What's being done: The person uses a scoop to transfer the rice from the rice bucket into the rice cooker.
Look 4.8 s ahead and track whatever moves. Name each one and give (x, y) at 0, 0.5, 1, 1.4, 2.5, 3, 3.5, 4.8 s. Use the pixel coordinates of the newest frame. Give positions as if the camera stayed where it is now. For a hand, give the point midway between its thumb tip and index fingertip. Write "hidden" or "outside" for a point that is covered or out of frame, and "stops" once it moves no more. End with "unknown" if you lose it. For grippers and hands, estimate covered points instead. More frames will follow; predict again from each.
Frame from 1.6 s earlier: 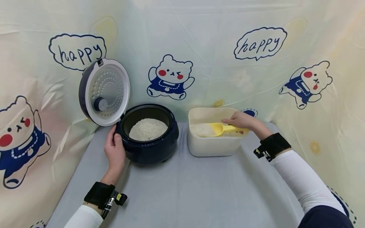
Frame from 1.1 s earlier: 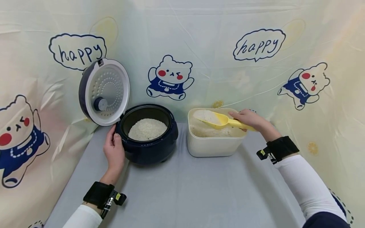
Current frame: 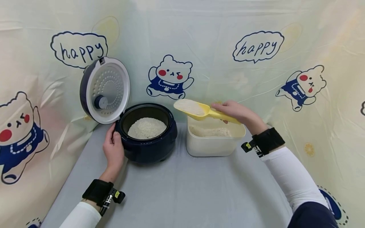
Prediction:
yellow plastic scoop: (201, 111) (170, 112) (163, 116) (163, 110) (167, 108) (191, 110) (218, 119) (215, 131)
right hand: (210, 113) (177, 116) (169, 119) (170, 115) (176, 114) (198, 117) (224, 122) (218, 132)

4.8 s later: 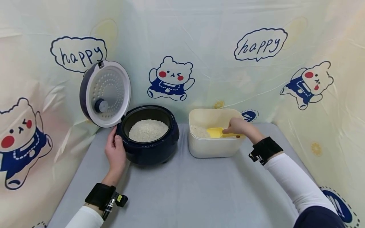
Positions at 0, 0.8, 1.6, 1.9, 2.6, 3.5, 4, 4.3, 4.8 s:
yellow plastic scoop: (217, 132) (214, 134) (212, 130) (213, 128) (219, 123) (196, 110) (176, 106) (174, 107) (164, 111)
right hand: (221, 133) (218, 136) (219, 133) (221, 130) (228, 128) (205, 114) (184, 109) (182, 108) (172, 113)

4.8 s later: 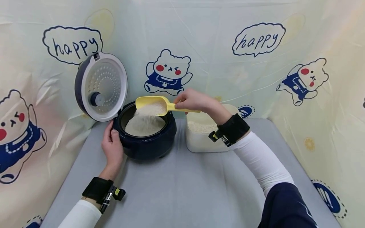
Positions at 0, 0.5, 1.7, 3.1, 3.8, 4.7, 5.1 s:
yellow plastic scoop: (161, 106) (161, 100) (195, 110) (219, 126) (212, 128) (210, 125) (211, 122)
right hand: (169, 108) (168, 104) (202, 116) (223, 124) (215, 128) (217, 126) (220, 123)

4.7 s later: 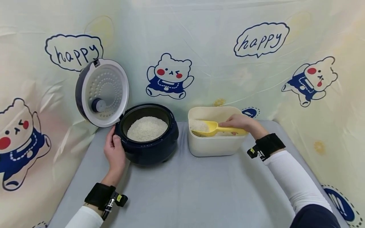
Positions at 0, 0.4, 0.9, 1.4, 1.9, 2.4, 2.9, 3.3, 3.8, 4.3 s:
yellow plastic scoop: (212, 129) (214, 125) (222, 119) (217, 114) (184, 107) (166, 113) (161, 108) (161, 107) (164, 112) (175, 127)
right hand: (220, 129) (223, 126) (229, 123) (225, 119) (194, 111) (174, 116) (170, 113) (170, 113) (173, 120) (187, 135)

